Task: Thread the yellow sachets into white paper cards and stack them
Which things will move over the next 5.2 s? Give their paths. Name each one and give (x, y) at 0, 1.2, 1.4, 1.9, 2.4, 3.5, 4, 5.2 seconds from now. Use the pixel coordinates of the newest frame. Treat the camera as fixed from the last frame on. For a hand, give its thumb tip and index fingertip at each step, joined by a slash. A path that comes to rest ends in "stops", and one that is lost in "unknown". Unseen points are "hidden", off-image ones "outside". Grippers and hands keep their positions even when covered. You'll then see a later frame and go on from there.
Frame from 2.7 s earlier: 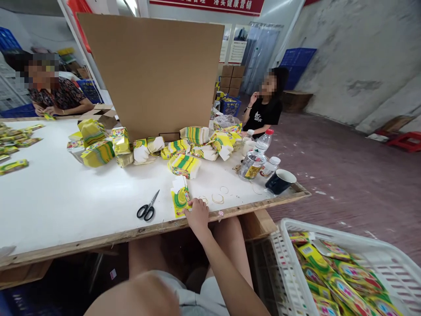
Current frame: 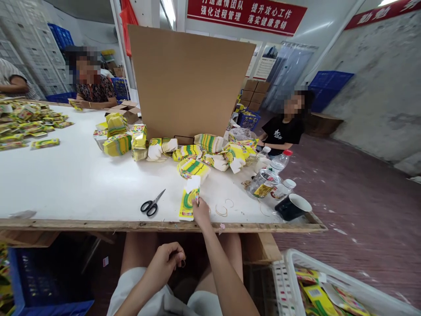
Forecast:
yellow and green carton: hidden hidden (194, 204) (193, 223) (193, 236) (193, 246) (193, 250) hidden
left hand: (185, 253)/(183, 262) (195, 229)/(198, 210) (193, 227)/(196, 208) (184, 214)/(193, 210) (189, 226)/(197, 223) (192, 239)/(196, 222) (194, 239)/(197, 221) (196, 222)/(196, 206)
right hand: (191, 197)/(192, 195) (203, 210)/(203, 211) (199, 207)/(201, 209) (200, 221)/(200, 217) (196, 234)/(196, 233) (213, 227)/(209, 223) (196, 238)/(199, 225) (245, 239)/(242, 235)

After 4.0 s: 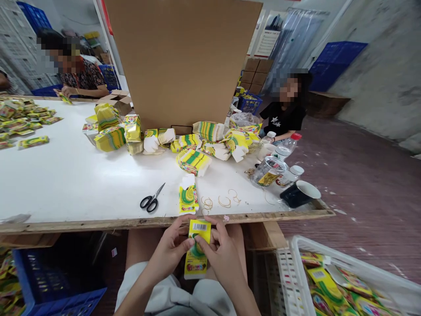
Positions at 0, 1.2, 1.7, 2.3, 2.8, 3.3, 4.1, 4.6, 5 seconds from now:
yellow and green carton: hidden hidden (195, 192) (195, 227) (199, 233) (204, 251) (203, 247) (330, 273) hidden
left hand: (197, 239)/(199, 217) (199, 216)/(198, 199) (185, 205)/(185, 197) (192, 217)/(198, 210) (195, 226)/(189, 205) (201, 239)/(201, 218) (203, 236)/(204, 218) (201, 213)/(200, 199) (197, 218)/(198, 204)
right hand: (199, 235)/(202, 220) (252, 232)/(248, 228) (204, 200)/(205, 203) (203, 228)/(202, 224) (206, 229)/(210, 214) (221, 220)/(220, 212) (207, 232)/(206, 215) (287, 244)/(289, 236) (198, 197)/(202, 199)

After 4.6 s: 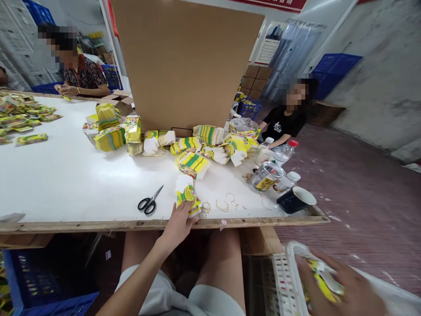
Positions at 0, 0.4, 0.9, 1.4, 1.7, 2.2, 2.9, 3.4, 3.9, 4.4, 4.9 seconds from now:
yellow and green carton: hidden (193, 200) (197, 226) (197, 232) (200, 234) (205, 258) (201, 250) (206, 253) hidden hidden hidden
yellow and green carton: hidden hidden hidden hidden hidden hidden hidden hidden hidden (193, 197) (192, 235)
left hand: (198, 216)/(198, 202) (195, 221)/(196, 207) (188, 220)/(196, 212) (194, 221)/(195, 213) (197, 229)/(191, 205) (201, 252)/(198, 219) (200, 243)/(204, 220) (208, 246)/(209, 223) (189, 216)/(192, 206) (187, 214)/(187, 204) (190, 228)/(199, 220)
right hand: (283, 249)/(285, 241) (197, 199)/(200, 202) (205, 226)/(206, 222) (203, 232)/(202, 238) (208, 231)/(212, 217) (215, 234)/(211, 239) (208, 233)/(205, 221) (212, 235)/(211, 223) unknown

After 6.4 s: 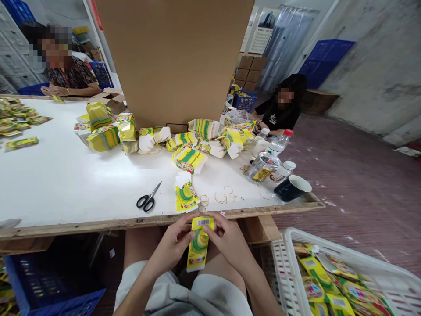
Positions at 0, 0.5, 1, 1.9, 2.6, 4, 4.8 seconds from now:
yellow and green carton: (199, 242) (200, 243) (346, 265) hidden hidden hidden hidden
yellow and green carton: hidden hidden hidden (199, 202) (192, 224) (198, 242) hidden
left hand: (197, 232)/(201, 213) (197, 231)/(198, 215) (189, 212)/(190, 201) (181, 206)/(181, 197) (191, 222)/(198, 215) (198, 232)/(200, 213) (194, 217)/(197, 203)
right hand: (206, 227)/(202, 216) (205, 228)/(205, 216) (307, 240)/(311, 235) (209, 202)/(207, 198) (200, 226)/(198, 224) (205, 226)/(203, 212) unknown

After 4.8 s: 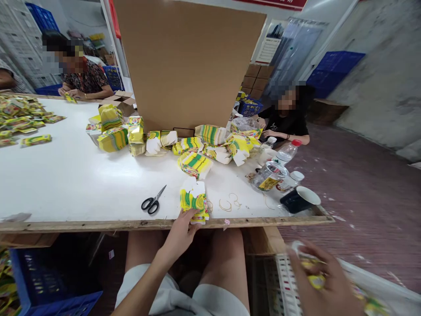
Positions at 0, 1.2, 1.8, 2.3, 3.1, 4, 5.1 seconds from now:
yellow and green carton: hidden (197, 234) (204, 238) (209, 252) (205, 246) hidden hidden
left hand: (200, 223)/(202, 209) (192, 231)/(201, 222) (202, 232)/(198, 211) (208, 245)/(207, 222) (208, 240)/(208, 218) (200, 221)/(202, 206) (194, 215)/(202, 213)

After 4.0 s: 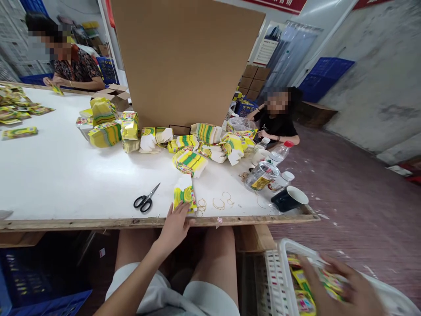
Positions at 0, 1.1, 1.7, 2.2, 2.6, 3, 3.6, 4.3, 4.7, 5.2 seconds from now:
yellow and green carton: hidden (191, 226) (197, 230) (201, 254) (196, 244) (196, 244) hidden hidden hidden hidden
yellow and green carton: hidden hidden hidden hidden hidden hidden hidden (192, 199) (190, 229) (195, 231)
left hand: (193, 219)/(195, 205) (186, 213)/(195, 211) (193, 222)/(186, 201) (198, 246)/(198, 215) (196, 235)/(198, 217) (197, 235)/(197, 216) (197, 222)/(199, 207) (183, 208)/(185, 199) (187, 224)/(195, 215) (190, 224)/(184, 202)
right hand: (288, 250)/(298, 247) (199, 221)/(197, 219) (202, 226)/(205, 215) (211, 229)/(209, 236) (206, 229)/(205, 216) (202, 231)/(204, 216) unknown

